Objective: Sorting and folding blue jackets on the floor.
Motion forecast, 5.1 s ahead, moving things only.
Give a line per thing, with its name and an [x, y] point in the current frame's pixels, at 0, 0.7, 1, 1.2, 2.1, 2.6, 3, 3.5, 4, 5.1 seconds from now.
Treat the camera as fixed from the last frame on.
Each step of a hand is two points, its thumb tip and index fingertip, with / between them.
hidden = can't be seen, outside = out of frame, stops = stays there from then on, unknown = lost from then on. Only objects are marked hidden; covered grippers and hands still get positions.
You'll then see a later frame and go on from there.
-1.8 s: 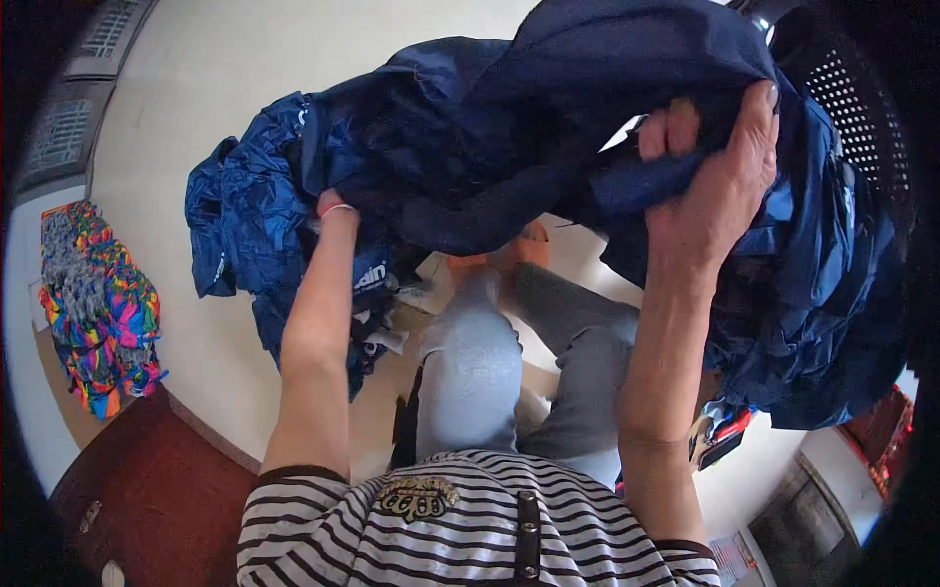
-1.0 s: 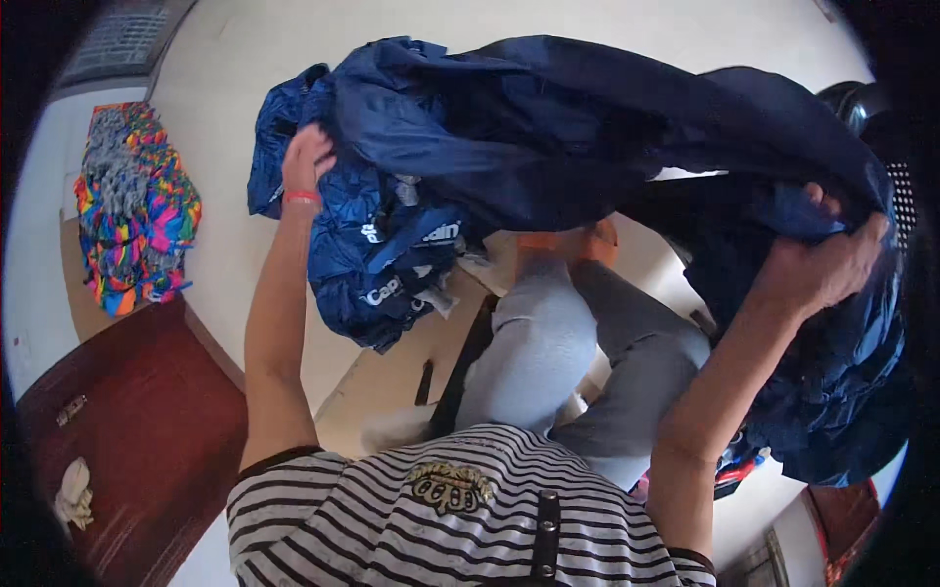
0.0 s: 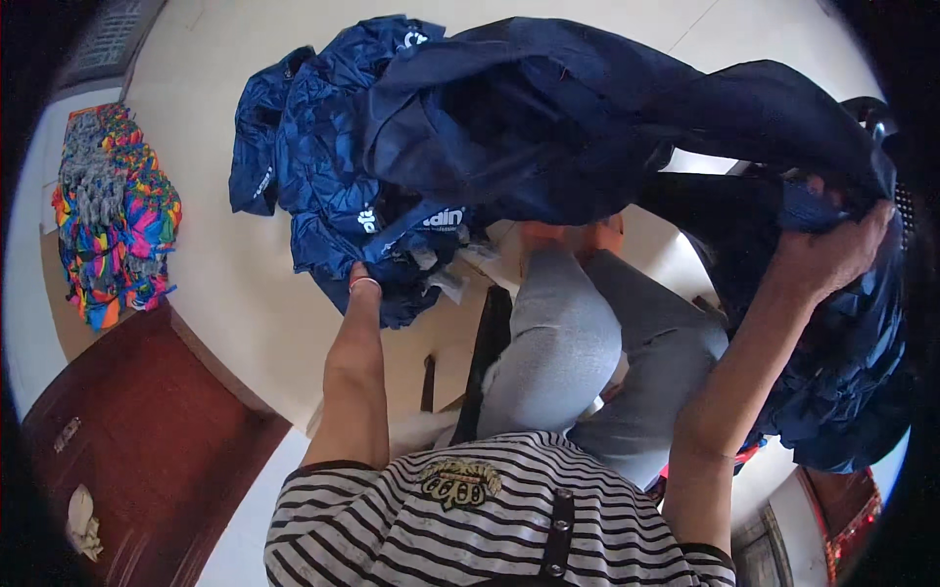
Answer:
large dark navy fabric bag: [573, 125] [670, 182] [702, 207] [853, 253] [853, 253] [853, 253] [853, 253] [502, 153] [640, 106] [634, 106]
blue Captain-logo jacket bundle: [360, 249] [325, 388] [445, 462] [712, 337] [709, 172] [705, 147] [640, 131] [715, 101] [540, 213] [505, 116]
left hand: [353, 264]/[359, 278] [245, 357]/[261, 333] [223, 327]/[241, 291] [249, 230]/[272, 178] [630, 136]/[635, 109] [670, 59]/[695, 40] [666, 100]/[694, 64] [358, 60]/[376, 63] [383, 131]/[397, 132] [398, 135]/[409, 123]
right hand: [872, 187]/[874, 172] [834, 157]/[817, 156] [856, 191]/[854, 185] unknown

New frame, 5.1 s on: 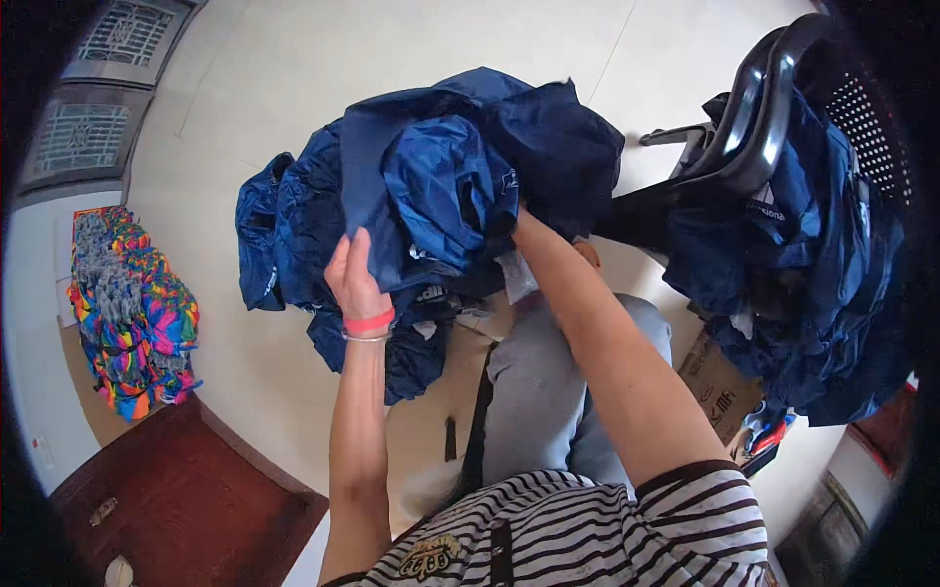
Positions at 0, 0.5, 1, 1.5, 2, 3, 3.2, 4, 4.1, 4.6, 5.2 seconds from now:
large dark navy fabric bag: [532, 154] [533, 166] [529, 159] [513, 165] [564, 182] [542, 219] [538, 221] [576, 271] [641, 417] stops
blue Captain-logo jacket bundle: [448, 191] [458, 194] [428, 198] [451, 199] [467, 199] [622, 537] stops
narrow navy fabric strip: hidden hidden hidden hidden hidden hidden [898, 269] [842, 426] [799, 470] [723, 483] [709, 503]
left hand: [359, 228]/[368, 216] [410, 273]/[417, 268] [359, 259]/[368, 270] [399, 252]/[408, 246] [416, 285]/[414, 276] [368, 326]/[367, 320] [377, 324]/[375, 318] [480, 361]/[446, 323] [613, 433]/[596, 368] [664, 494]/[671, 475] [614, 523]/[624, 510]
right hand: [453, 171]/[444, 160] [479, 209]/[474, 205] [485, 195]/[481, 171] [456, 228]/[446, 216] [462, 223]/[453, 219] unknown

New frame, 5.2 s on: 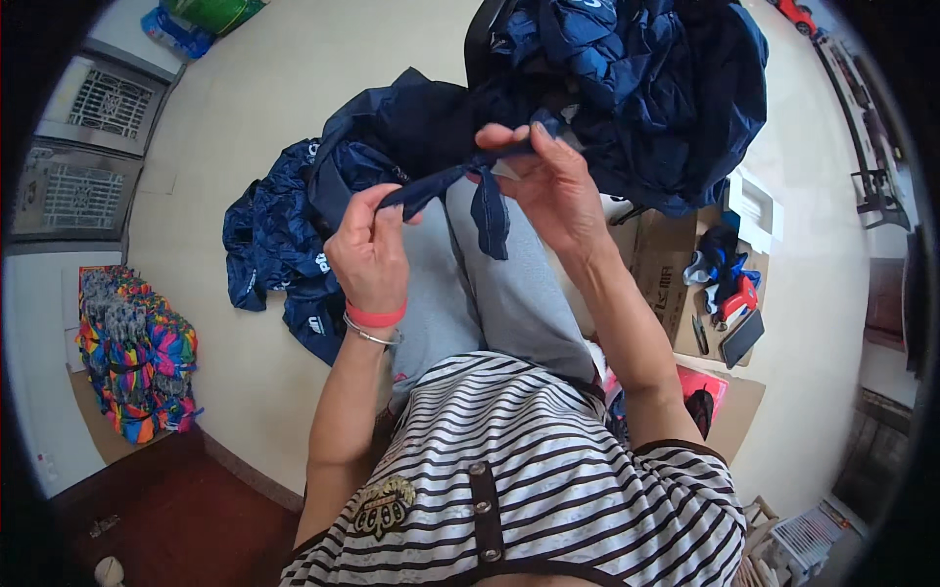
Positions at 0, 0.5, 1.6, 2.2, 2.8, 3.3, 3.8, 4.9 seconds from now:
narrow navy fabric strip: [477, 164] [457, 184] [487, 208] [473, 240] [484, 248] [486, 249] [478, 250] [491, 237]
left hand: [394, 200]/[402, 191] [389, 193]/[389, 175] [422, 219]/[427, 212] [453, 251]/[461, 232] [435, 244]/[442, 221] [439, 249]/[444, 224] [465, 224]/[468, 199] [445, 219]/[448, 196]
right hand: [547, 125]/[523, 135] [504, 154]/[489, 169] [533, 155]/[526, 183] [538, 131]/[523, 154] [548, 143]/[532, 152] [514, 150]/[512, 160] [492, 255]/[480, 251] [524, 196]/[518, 207]

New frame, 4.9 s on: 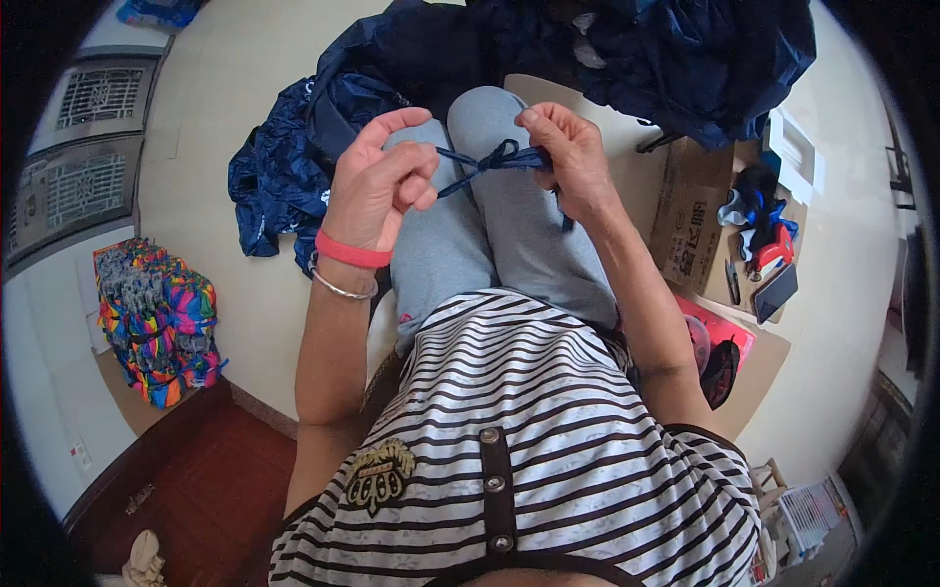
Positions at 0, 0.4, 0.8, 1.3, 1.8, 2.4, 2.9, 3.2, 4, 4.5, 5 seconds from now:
narrow navy fabric strip: [489, 161] [498, 156] [477, 160] [475, 165] [476, 171] [456, 152] [434, 142] [448, 135] [465, 133] [465, 134] [444, 159]
left hand: [428, 143]/[434, 116] [481, 181]/[486, 175] [463, 161]/[474, 172] [458, 146]/[488, 170] [466, 152]/[484, 173] [428, 127]/[447, 136] [400, 119]/[415, 127] [405, 119]/[432, 124] [427, 116]/[452, 120] [416, 122]/[437, 122] [384, 116]/[387, 125]
right hand: [528, 112]/[523, 125] [529, 98]/[519, 112] [511, 163]/[519, 135] [503, 176]/[499, 158] [496, 174]/[499, 154] [487, 170]/[505, 205] [497, 171]/[519, 208] [528, 140]/[546, 176] [550, 129]/[561, 158] [549, 131]/[562, 162] [504, 203]/[530, 238]

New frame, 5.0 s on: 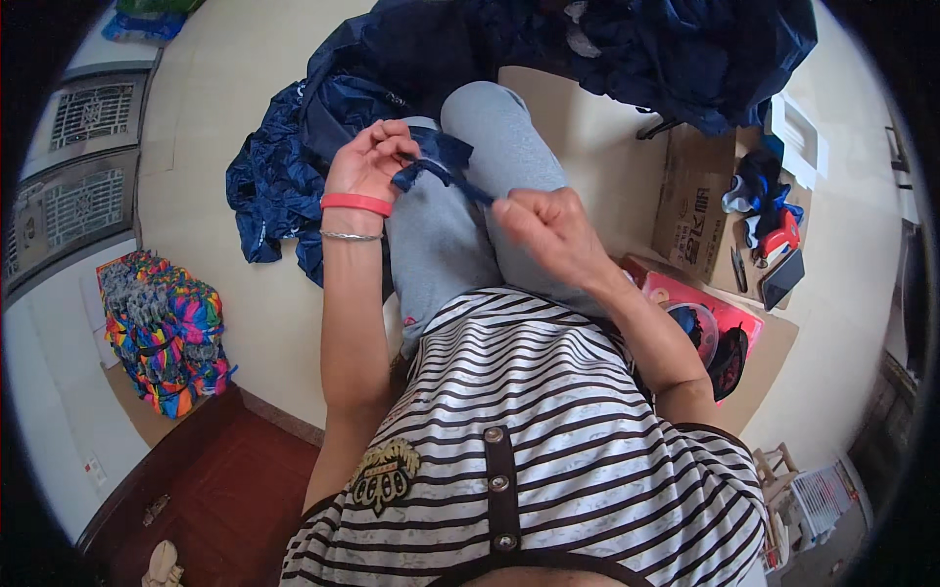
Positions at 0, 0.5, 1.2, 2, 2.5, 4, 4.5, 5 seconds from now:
narrow navy fabric strip: [438, 161] [408, 219] [453, 134] [401, 110] hidden hidden hidden hidden
bulky blue Captain-logo jacket bundle: [284, 169] [284, 169] [284, 169] [284, 169] [284, 169] [265, 137] [270, 114] [243, 113]
left hand: [374, 120]/[378, 129] [298, 122]/[294, 147] [258, 185]/[260, 184] [374, 167]/[390, 171] [317, 243]/[323, 240] [334, 186]/[322, 206] [334, 164]/[316, 163] [300, 182]/[299, 191]
right hand: [501, 205]/[529, 239] [492, 309]/[522, 315] [698, 125]/[703, 173] outside unknown

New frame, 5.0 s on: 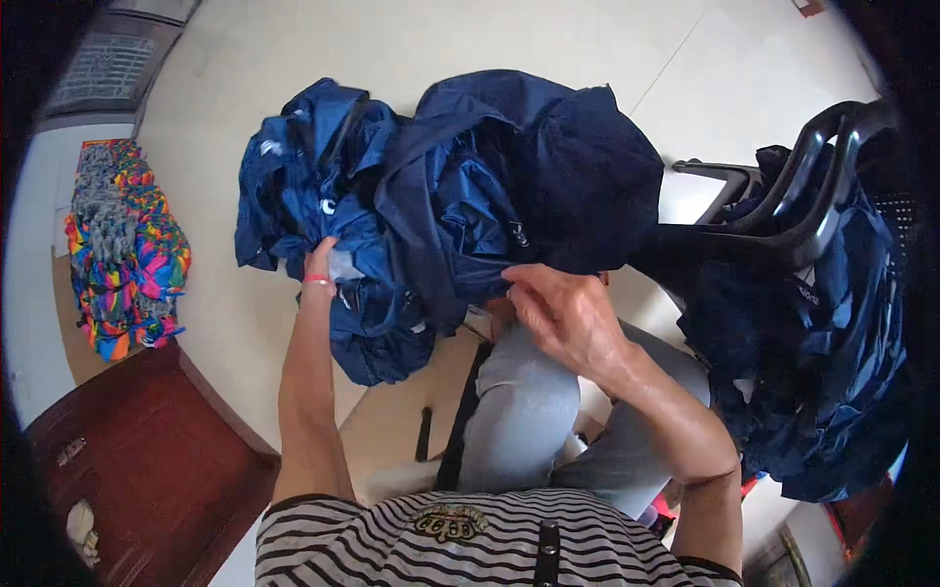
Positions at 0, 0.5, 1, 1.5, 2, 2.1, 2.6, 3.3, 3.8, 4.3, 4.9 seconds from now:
bulky blue Captain-logo jacket bundle: [323, 198] [246, 285] [265, 231] [487, 172] [516, 129] [523, 116] [515, 93] [566, 124] [454, 129] [536, 132] [419, 287]
left hand: [342, 238]/[333, 238] [258, 380]/[261, 350] [333, 430]/[331, 356] [461, 398]/[458, 340] [498, 338]/[510, 282] [480, 301]/[484, 250] [435, 241]/[415, 235] [387, 218]/[371, 188] [453, 194]/[440, 153] [521, 186]/[490, 150] [524, 304]/[497, 259]
right hand: [528, 294]/[522, 272] [383, 255]/[411, 223] [389, 247]/[382, 242] [566, 182]/[529, 173] [614, 188]/[624, 168] [602, 167]/[614, 144] [561, 131]/[573, 109] [634, 181]/[655, 153] [558, 147]/[554, 117] [592, 174]/[578, 149] [487, 261]/[496, 235]

